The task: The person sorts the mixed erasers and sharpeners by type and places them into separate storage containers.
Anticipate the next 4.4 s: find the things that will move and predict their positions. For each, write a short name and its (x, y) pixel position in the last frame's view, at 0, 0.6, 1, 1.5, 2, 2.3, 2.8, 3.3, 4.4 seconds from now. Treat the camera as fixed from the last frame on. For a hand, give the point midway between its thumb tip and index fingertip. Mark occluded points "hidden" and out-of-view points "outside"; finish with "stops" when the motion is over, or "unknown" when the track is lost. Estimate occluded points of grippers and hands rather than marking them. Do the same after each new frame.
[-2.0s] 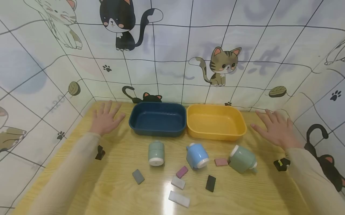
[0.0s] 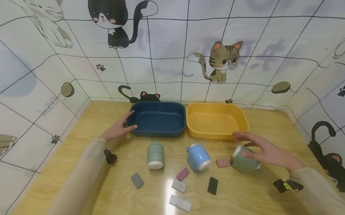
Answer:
green pencil sharpener with crank: (245, 160) (245, 159) (245, 159) (246, 160) (245, 159) (244, 159) (242, 154) (242, 148) (233, 138)
right hand: (239, 143) (240, 154) (241, 155) (245, 156) (243, 156) (243, 156) (242, 151) (242, 145) (232, 135)

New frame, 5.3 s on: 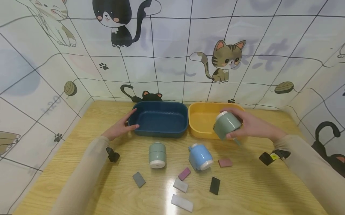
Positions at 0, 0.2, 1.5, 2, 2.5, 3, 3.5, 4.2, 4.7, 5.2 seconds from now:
green pencil sharpener with crank: (227, 125) (224, 123) (217, 112) (209, 111) (203, 112) (199, 112) stops
right hand: (226, 123) (223, 121) (217, 109) (210, 108) (204, 110) (199, 111) (198, 111) (204, 107) (207, 111) (206, 122)

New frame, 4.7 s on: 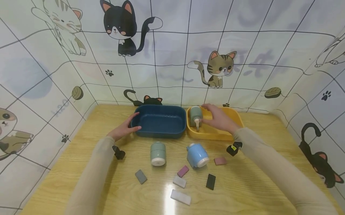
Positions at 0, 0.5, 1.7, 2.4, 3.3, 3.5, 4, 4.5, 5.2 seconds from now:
right hand: (203, 113) (202, 123) (205, 135) (201, 145) (200, 153) (200, 154) (199, 154) (198, 154) (201, 156)

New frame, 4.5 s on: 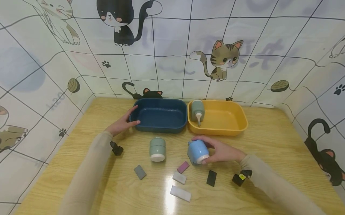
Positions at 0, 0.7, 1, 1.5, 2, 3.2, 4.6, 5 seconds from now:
blue pencil sharpener: (198, 152) (202, 154) (202, 154) (204, 153) (207, 150) (212, 137) (220, 123) (221, 119)
right hand: (199, 151) (202, 153) (203, 153) (205, 151) (207, 149) (215, 135) (222, 120) (223, 117)

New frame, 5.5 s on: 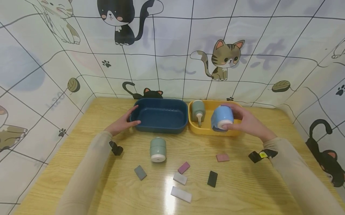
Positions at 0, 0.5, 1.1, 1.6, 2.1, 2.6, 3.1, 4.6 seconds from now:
blue pencil sharpener: (222, 118) (222, 114) (222, 111) (218, 111) (216, 111) (214, 112) stops
right hand: (224, 116) (224, 111) (224, 107) (220, 108) (218, 108) stops

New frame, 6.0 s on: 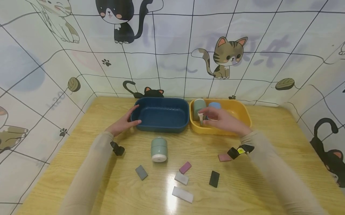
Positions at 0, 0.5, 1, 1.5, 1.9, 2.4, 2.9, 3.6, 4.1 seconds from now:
right hand: (203, 118) (198, 123) (194, 126) (190, 130) (186, 136) (179, 143) (172, 145) (164, 149) (162, 149)

